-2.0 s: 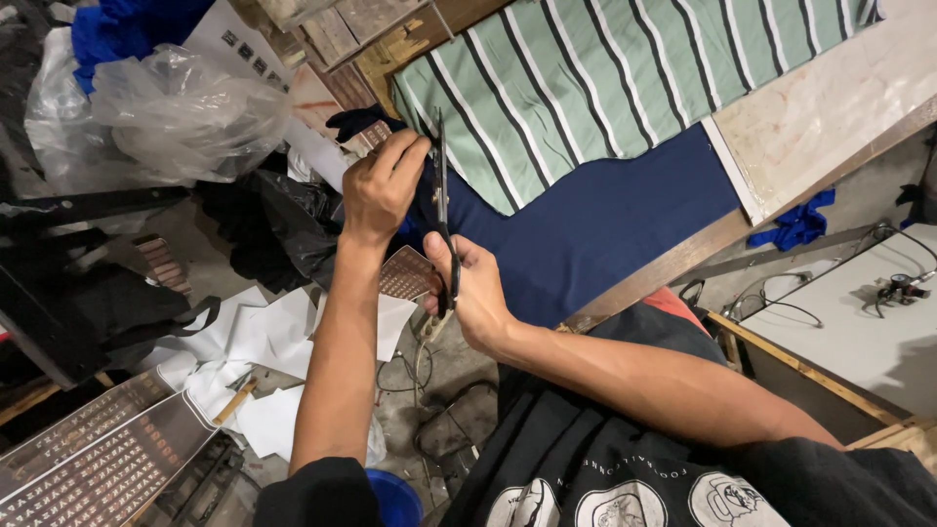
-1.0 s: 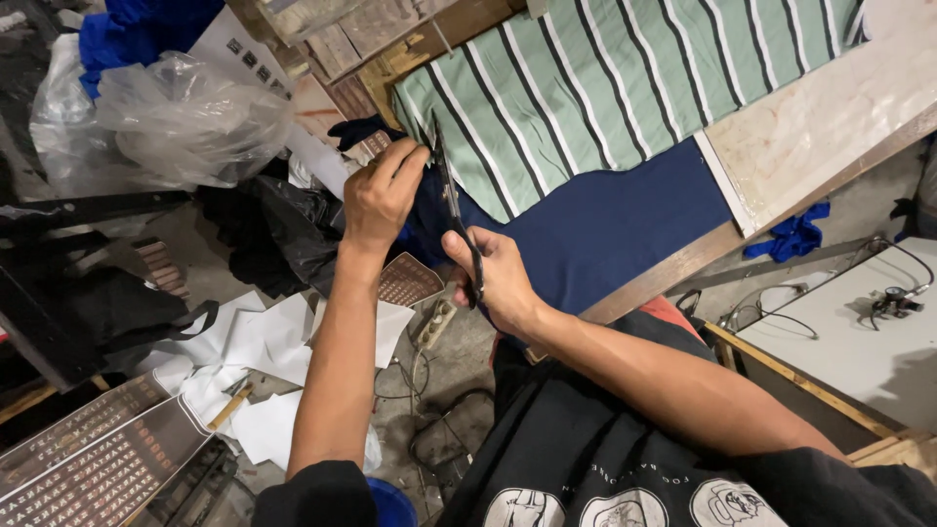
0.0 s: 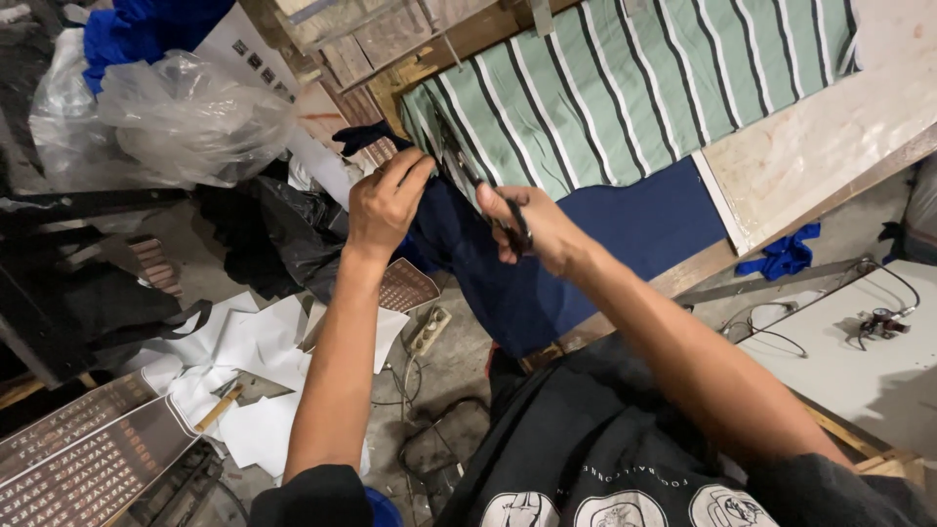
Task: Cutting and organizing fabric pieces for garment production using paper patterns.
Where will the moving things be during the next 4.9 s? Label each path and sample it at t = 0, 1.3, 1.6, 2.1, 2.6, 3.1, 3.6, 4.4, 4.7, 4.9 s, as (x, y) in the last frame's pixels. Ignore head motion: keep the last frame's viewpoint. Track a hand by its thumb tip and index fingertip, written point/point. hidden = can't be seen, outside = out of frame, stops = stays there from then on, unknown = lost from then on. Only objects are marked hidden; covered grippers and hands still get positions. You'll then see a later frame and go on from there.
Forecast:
black-handled scissors: (471, 176) (533, 203) (607, 237) (735, 270) outside outside stops
large green striped fabric panel: (627, 95) (639, 84) (639, 84) (639, 84) (639, 84) (639, 84) (639, 84) (639, 84) (640, 66) (612, 75)
green striped fabric strip: hidden (350, 188) (408, 189) (401, 288) (772, 266) outside outside hidden hidden hidden
left hand: (422, 172)/(427, 160) (310, 178)/(300, 176) (431, 178)/(404, 144) (346, 251)/(384, 247) (745, 192)/(748, 239) outside outside (935, 81)/(929, 61) (885, 61)/(898, 22) (848, 52)/(844, 31)
right hand: (481, 188)/(494, 225) (544, 236)/(560, 252) (623, 284)/(632, 295) (725, 319)/(742, 308) outside outside outside outside outside outside

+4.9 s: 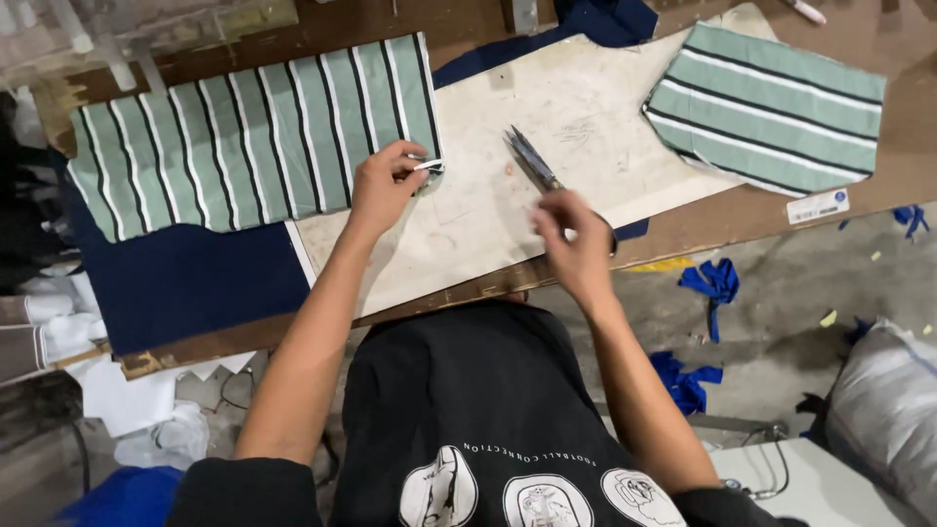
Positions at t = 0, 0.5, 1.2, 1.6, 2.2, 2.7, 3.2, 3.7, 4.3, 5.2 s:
large green striped fabric panel: (261, 143) (257, 144) (260, 145) (245, 145) (254, 147) (258, 147) (273, 160) (345, 189) (378, 248) (374, 249)
left hand: (426, 174)/(422, 155) (420, 172)/(413, 144) (383, 137)/(379, 119) (304, 89)/(294, 78) (336, 101)/(328, 89) (440, 206)/(439, 195) (299, 213)/(332, 203) (257, 249)/(252, 243) (228, 335)/(224, 329) (231, 357)/(234, 360)
right hand: (536, 210)/(540, 208) (425, 182)/(438, 158) (444, 163)/(444, 161) (433, 168)/(440, 157) (433, 169)/(445, 153) (450, 152)/(450, 149) (427, 189)/(440, 158) (505, 231)/(510, 207) (533, 263)/(538, 252) (528, 283)/(538, 267)

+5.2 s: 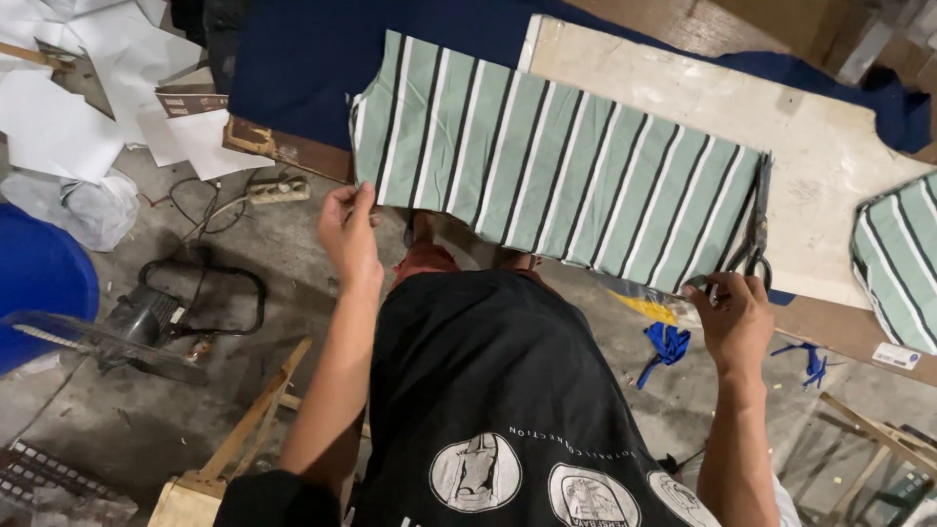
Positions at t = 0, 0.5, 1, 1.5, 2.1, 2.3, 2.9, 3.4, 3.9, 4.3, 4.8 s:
large green striped fabric panel: (553, 168) (554, 168) (551, 167) (553, 170) (586, 104) (583, 101) (596, 87) (596, 87) hidden hidden hidden
left hand: (366, 187)/(362, 192) (396, 189)/(371, 178) (511, 236)/(510, 231) (495, 193)/(505, 186) outside outside (419, 99)/(421, 27) (611, 155)/(618, 80) (786, 445)/(819, 428) outside outside
right hand: (689, 289)/(712, 281) (660, 288)/(676, 267) (680, 273)/(678, 266) (715, 219)/(725, 213) (839, 14)/(846, 6) (809, 63)/(838, 27) (728, 269)/(773, 268) (641, 380)/(645, 388) (697, 405)/(683, 411) (766, 453)/(751, 456) outside

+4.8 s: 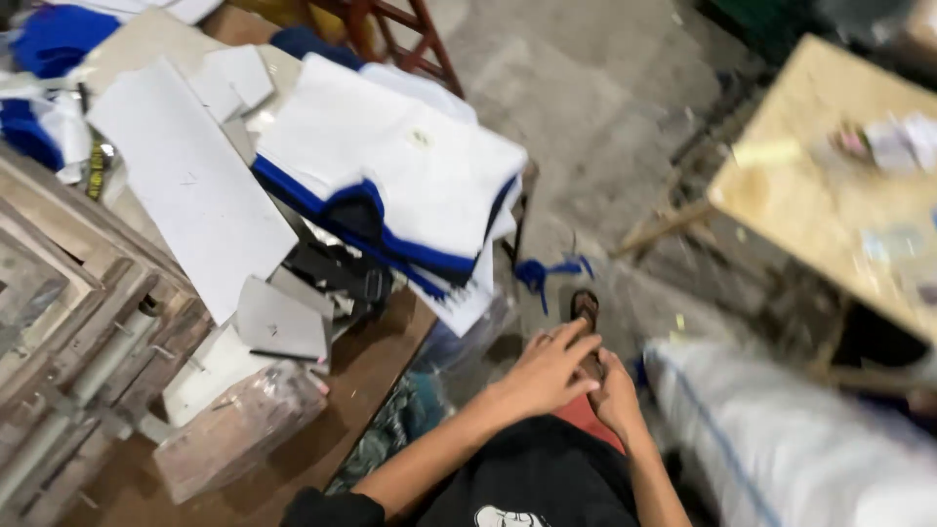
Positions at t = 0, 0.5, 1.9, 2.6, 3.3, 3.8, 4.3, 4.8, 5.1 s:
left hand: (591, 388)/(594, 339) (618, 144)/(592, 113) outside outside outside outside outside outside outside
right hand: (585, 372)/(593, 350) (643, 134)/(638, 117) outside outside outside outside outside outside outside

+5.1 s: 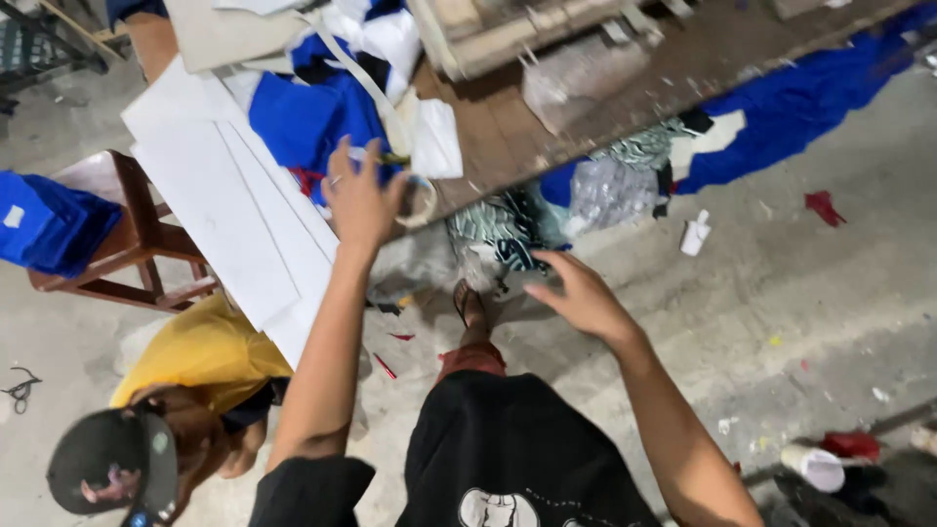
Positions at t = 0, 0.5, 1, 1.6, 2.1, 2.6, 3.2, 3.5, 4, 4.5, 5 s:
beige cardboard pattern: (234, 35) (234, 35) (234, 35) (234, 35) (234, 35) (231, 32) outside outside outside outside outside
blue, white and black fabric bundle: (366, 51) (366, 51) (366, 51) (359, 30) (364, 38) (371, 40) (379, 68) (381, 69) (377, 70) (377, 69) (387, 64)
measuring tape: (366, 88) (361, 79) (401, 88) (428, 154) (449, 205) stops
small white cloth: (435, 139) (437, 162) (493, 131) (502, 140) stops
left hand: (400, 175)/(368, 145) (368, 158)/(356, 145) (318, 95)/(278, 76) (354, 125)/(311, 107) (345, 119)/(300, 103) (253, 60)/(255, 78) outside outside (242, 62)/(220, 72) outside outside
right hand: (530, 288)/(535, 252) (411, 150)/(401, 124) (411, 130)/(398, 88) (333, 92)/(319, 60) (325, 11)/(309, 3) (350, 72)/(336, 26) (396, 96)/(386, 70) (394, 101)/(387, 77) (392, 97)/(384, 76) (388, 96)/(386, 77) (391, 100)/(392, 82)

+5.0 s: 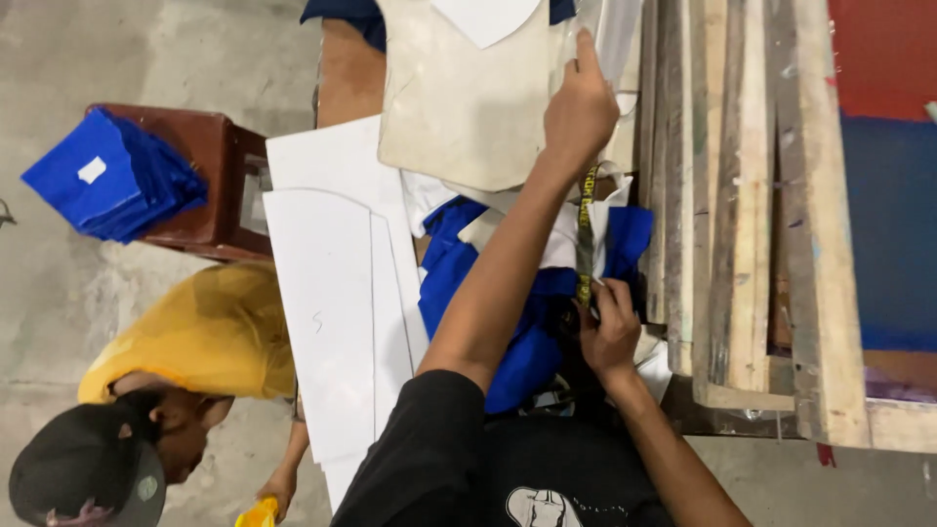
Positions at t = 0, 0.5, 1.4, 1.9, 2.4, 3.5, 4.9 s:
roll of tape: (544, 403) (544, 403) (544, 403) (544, 403) (539, 415) (572, 392) (490, 336)
stack of long white paper patterns: (340, 300) (340, 300) (340, 300) (357, 326) (364, 336) (437, 305) (356, 280)
white paper bodice pattern: (612, 37) (670, 29) (571, 253) (571, 253) (571, 253) (571, 253) hidden
blue fabric pieces: (505, 344) (505, 344) (489, 315) (507, 331) (517, 329) stops
small white cloth: (654, 366) (654, 366) (654, 366) (654, 366) (654, 366) (654, 366) (630, 351)
left hand: (599, 89)/(574, 30) (660, 132)/(672, 52) (456, 397)/(372, 348) (413, 389)/(343, 359) (373, 411)/(299, 406) (492, 361)/(435, 331) (380, 381)/(316, 333)
right hand: (580, 298)/(593, 283) (584, 301)/(596, 283) (474, 394)/(454, 355) (507, 352)/(507, 339) (555, 465)/(523, 445) (550, 433)/(562, 395) (624, 381)/(634, 359)

